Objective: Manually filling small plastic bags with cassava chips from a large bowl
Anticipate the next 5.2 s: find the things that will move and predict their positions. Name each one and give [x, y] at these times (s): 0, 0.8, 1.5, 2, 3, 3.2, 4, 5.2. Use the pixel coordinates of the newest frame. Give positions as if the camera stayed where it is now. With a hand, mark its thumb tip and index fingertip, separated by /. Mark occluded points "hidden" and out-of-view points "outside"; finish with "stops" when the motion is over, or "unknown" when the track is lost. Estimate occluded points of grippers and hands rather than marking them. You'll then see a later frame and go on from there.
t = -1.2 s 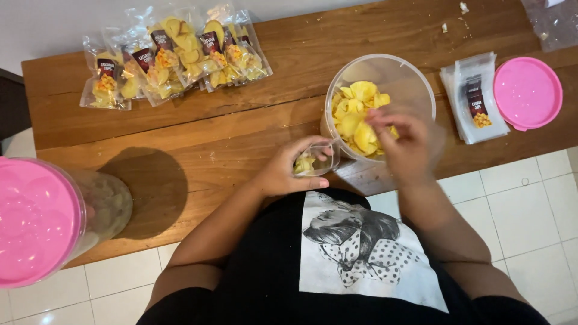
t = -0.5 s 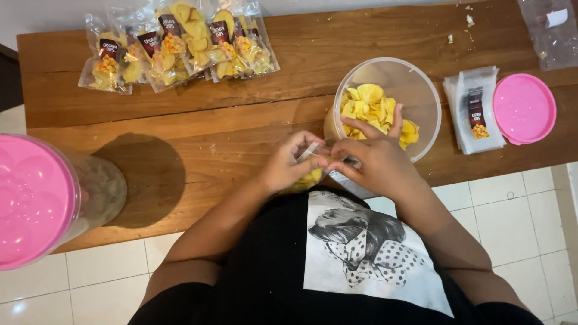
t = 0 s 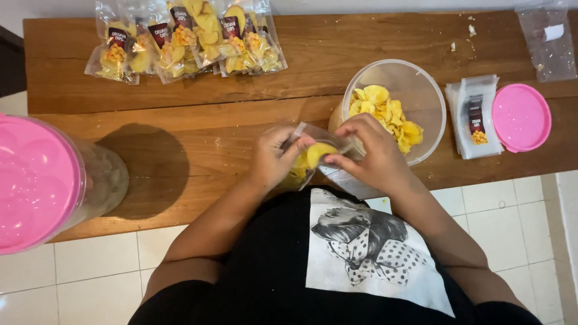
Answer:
small clear plastic chip bag: [309, 160] [308, 167] [316, 165] [306, 171] [306, 169] [308, 162] [316, 194] [317, 155]
yellow cassava chip: hidden hidden hidden hidden hidden hidden [410, 129] [341, 147]
left hand: [314, 137]/[309, 136] [315, 142]/[310, 145] [325, 140]/[326, 147] [330, 135]/[330, 148] [312, 197]/[329, 173] [322, 185]/[328, 158] [317, 206]/[329, 189] [327, 183]/[326, 149]
right hand: [328, 157]/[337, 135] [332, 174]/[332, 164] [339, 161]/[340, 156] [329, 162]/[334, 157] [327, 175]/[321, 133] [333, 158]/[345, 155] [412, 131]/[419, 118] [350, 143]/[354, 143]

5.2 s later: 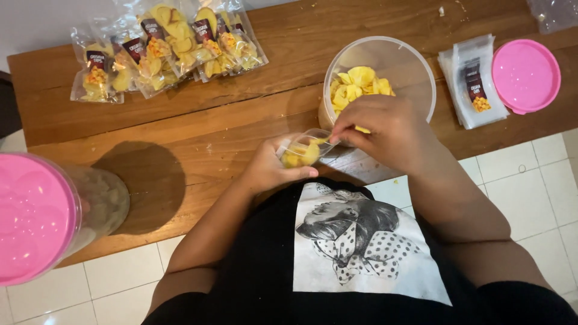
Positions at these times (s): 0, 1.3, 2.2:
small clear plastic chip bag: [304, 150] [305, 167] [341, 177]
left hand: [318, 177]/[314, 142] [325, 184]/[314, 148] [327, 161]/[320, 159]
right hand: [329, 136]/[332, 135] [312, 184]/[314, 169] [357, 146]/[360, 146]

